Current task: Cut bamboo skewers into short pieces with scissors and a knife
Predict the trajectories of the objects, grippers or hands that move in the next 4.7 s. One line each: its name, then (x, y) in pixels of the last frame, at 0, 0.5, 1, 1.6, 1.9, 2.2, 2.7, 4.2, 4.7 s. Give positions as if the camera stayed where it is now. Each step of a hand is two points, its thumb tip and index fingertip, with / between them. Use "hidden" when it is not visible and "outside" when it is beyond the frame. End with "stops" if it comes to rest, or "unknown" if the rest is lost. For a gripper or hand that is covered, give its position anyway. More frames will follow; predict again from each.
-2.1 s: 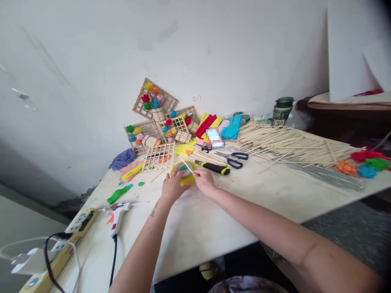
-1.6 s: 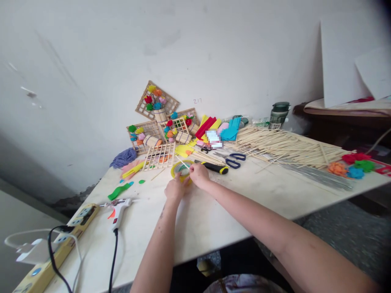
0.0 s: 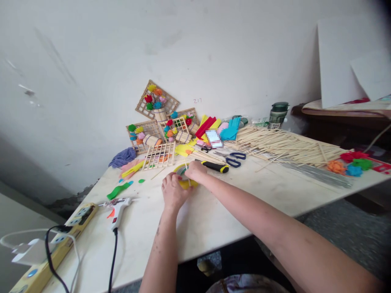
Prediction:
black and yellow utility knife: (213, 166) (213, 166) (213, 166) (213, 166) (213, 166) (213, 166) (209, 164) (205, 165) (199, 174)
left hand: (190, 187)/(182, 179) (175, 185)/(174, 188) (174, 182)/(173, 187) (174, 182)/(173, 187) (171, 178)/(171, 181) (173, 178)/(172, 182) (178, 179)/(178, 187) (179, 176)/(178, 184) (180, 178)/(178, 183)
right hand: (185, 173)/(189, 170) (193, 166)/(191, 163) (191, 171)/(190, 171) (189, 186)/(186, 176) (187, 184)/(184, 173) (192, 173)/(191, 166) (213, 167)/(212, 164) (203, 168)/(202, 162) (203, 181)/(198, 172)

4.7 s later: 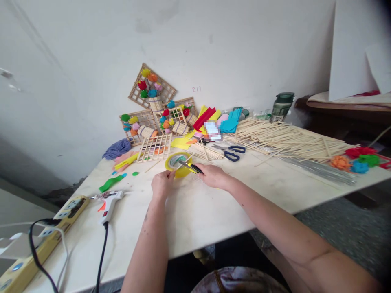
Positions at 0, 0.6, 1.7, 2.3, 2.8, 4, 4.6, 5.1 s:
black and yellow utility knife: (194, 168) (193, 170) (191, 170) (190, 167) (192, 170) (183, 163) stops

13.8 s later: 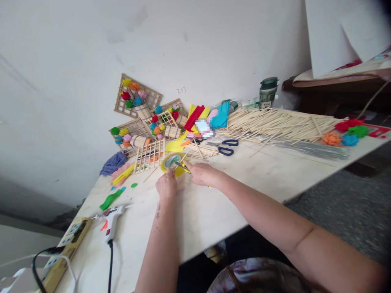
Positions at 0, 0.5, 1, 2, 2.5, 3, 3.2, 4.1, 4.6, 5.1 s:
black and yellow utility knife: (186, 169) (185, 169) (184, 168) (185, 169) (182, 167) (180, 169) (184, 172) (194, 166) (195, 176) (195, 176)
bamboo skewer: (179, 164) (180, 164) (179, 163) (179, 164) (180, 163) (179, 162) (180, 162) (166, 160) (175, 161) (182, 174)
left hand: (174, 172)/(172, 174) (174, 172)/(172, 176) (174, 172)/(173, 175) (175, 171)/(173, 174) (176, 171)/(174, 174) (175, 171)/(174, 175) (175, 171)/(174, 175) (163, 172)/(166, 176) (170, 171)/(170, 175) (179, 172)/(175, 181)
right hand: (193, 176)/(186, 165) (194, 177)/(186, 165) (192, 178)/(185, 165) (191, 175)/(184, 165) (190, 176)/(183, 164) (191, 175)/(184, 165) (194, 177)/(185, 166) (199, 166)/(198, 162) (192, 163)/(191, 158) (186, 176)/(188, 175)

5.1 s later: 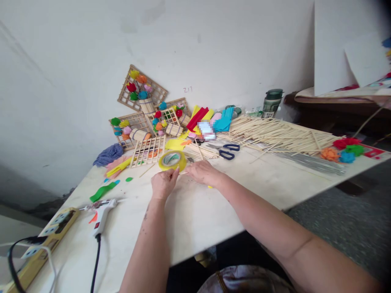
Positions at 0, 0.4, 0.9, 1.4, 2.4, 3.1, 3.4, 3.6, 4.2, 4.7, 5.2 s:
bamboo skewer: (181, 173) (177, 176) (174, 164) (181, 168) (181, 170) (170, 164) (164, 163) (150, 170) (148, 173) (147, 177) (147, 177)
short bamboo skewer piece: hidden hidden (193, 170) (185, 175) (184, 174) (174, 167) (177, 165) (177, 162) (177, 164) (177, 159) (170, 160)
left hand: (178, 170)/(173, 178) (175, 170)/(171, 183) (175, 168)/(178, 172) (183, 172)/(186, 176) (185, 176)/(184, 181) (176, 169)/(177, 174) (168, 167)/(169, 168) (152, 174)/(150, 175) (146, 176)/(146, 171) (181, 167)/(181, 169) (176, 167)/(175, 169)
right hand: (186, 174)/(187, 174) (183, 178)/(185, 182) (185, 158)/(182, 162) (182, 164)/(185, 172) (181, 173)/(184, 175) (180, 179)/(181, 185) (181, 175)/(183, 181) (182, 174)/(185, 179) (182, 176)/(186, 181) (180, 175)/(180, 179) (202, 157)/(203, 155)

